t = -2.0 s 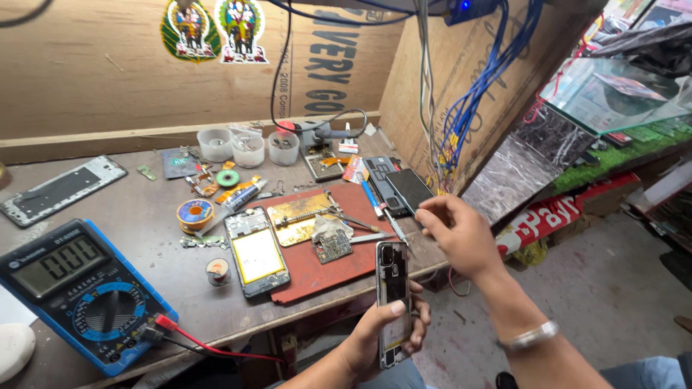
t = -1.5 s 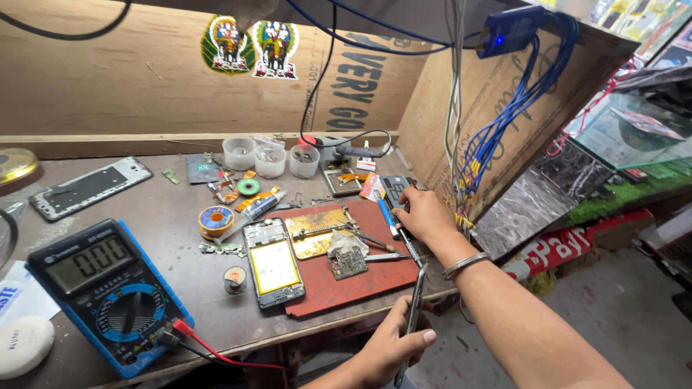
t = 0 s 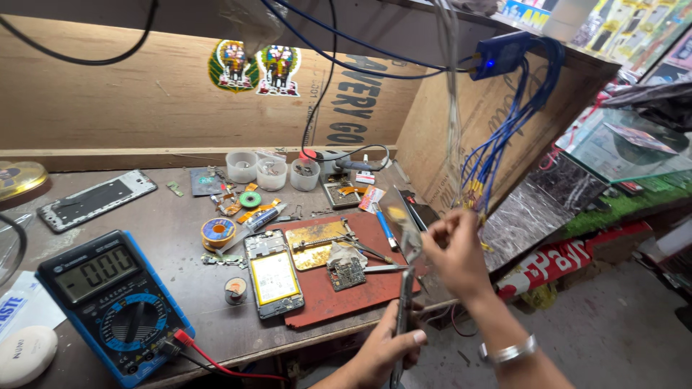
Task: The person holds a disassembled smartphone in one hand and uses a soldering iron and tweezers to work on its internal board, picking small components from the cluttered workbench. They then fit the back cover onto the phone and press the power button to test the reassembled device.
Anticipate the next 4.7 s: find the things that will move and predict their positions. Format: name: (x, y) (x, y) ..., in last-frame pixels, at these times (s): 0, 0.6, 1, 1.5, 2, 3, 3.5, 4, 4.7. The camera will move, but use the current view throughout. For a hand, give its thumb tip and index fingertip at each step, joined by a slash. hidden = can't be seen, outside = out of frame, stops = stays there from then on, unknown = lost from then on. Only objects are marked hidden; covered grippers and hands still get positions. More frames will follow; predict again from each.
smartphone with removable back: (402, 324) (381, 314) (404, 341) (377, 329) (379, 327) (375, 322) (369, 312) (375, 314) (383, 317)
silver-gray phone back cover: (402, 225) (472, 363) (432, 375) (402, 345) (402, 345) (402, 342) (400, 334) (400, 321) (459, 326)
left hand: (420, 336)/(420, 310) (379, 308)/(406, 298) (403, 344)/(443, 365) (383, 325)/(411, 343) (384, 317)/(414, 345) (382, 319)/(413, 340) (379, 308)/(407, 324) (394, 327)/(405, 318) (354, 286)/(415, 296)
right hand: (425, 237)/(445, 222) (507, 335)/(525, 309) (439, 331)/(445, 286) (401, 356)/(407, 322) (401, 360)/(405, 334) (401, 374)/(403, 358) outside/(395, 385) outside/(407, 337) (461, 359)/(463, 322)

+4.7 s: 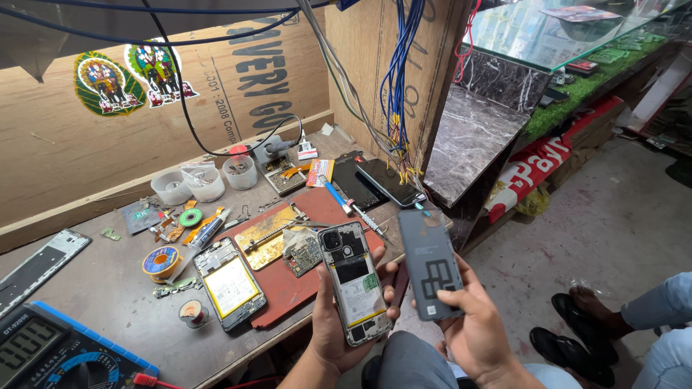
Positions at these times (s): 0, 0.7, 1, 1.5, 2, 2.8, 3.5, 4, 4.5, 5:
smartphone with removable back: (355, 283) (363, 282) (356, 283) (361, 282) (363, 283) (366, 285) (390, 305) (401, 316) (407, 323) (406, 321)
silver-gray phone back cover: (431, 265) (407, 266) (377, 278) (367, 279) (367, 281) (368, 284) (390, 305) (401, 316) (407, 323) (408, 321)
left hand: (315, 265)/(382, 252) (327, 264)/(388, 264) (336, 271)/(384, 267) (338, 272)/(382, 264) (341, 272)/(383, 266) (361, 274)/(388, 267) (381, 294)/(406, 281) (395, 301)/(415, 291) (402, 309)/(410, 286) (405, 313)/(412, 293)
right hand: (445, 294)/(442, 258) (418, 297)/(411, 257) (372, 321)/(388, 263) (362, 323)/(370, 278) (363, 323)/(365, 279) (374, 336)/(368, 290) (416, 281)/(418, 253) (415, 278)/(411, 259) (413, 278)/(416, 267) (404, 285)/(408, 268)

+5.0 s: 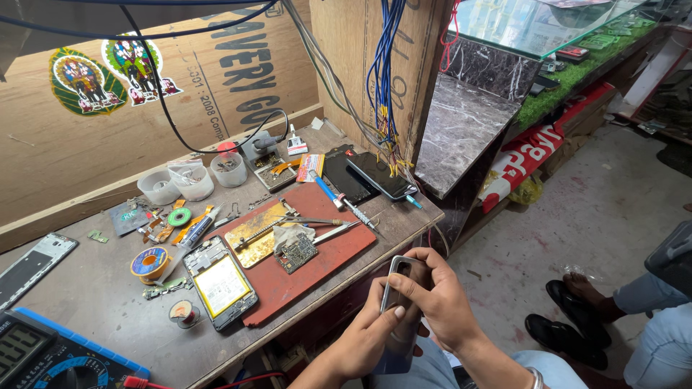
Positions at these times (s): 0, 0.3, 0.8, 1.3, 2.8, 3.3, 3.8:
smartphone with removable back: (400, 313) (402, 314) (397, 311) (374, 289) (388, 298) stops
silver-gray phone back cover: (402, 313) (404, 314) (399, 311) (377, 289) hidden hidden hidden
left hand: (399, 306)/(405, 285) (405, 311)/(409, 289) (396, 304)/(401, 283) (359, 284)/(372, 267) (368, 279)/(363, 258) (367, 279)/(362, 259) (370, 279)/(367, 261)
right hand: (397, 278)/(401, 261) (405, 270)/(407, 271) (431, 259)/(418, 250) (377, 333)/(386, 286) (405, 302)/(414, 270) (405, 301)/(412, 273) (409, 299)/(418, 271)

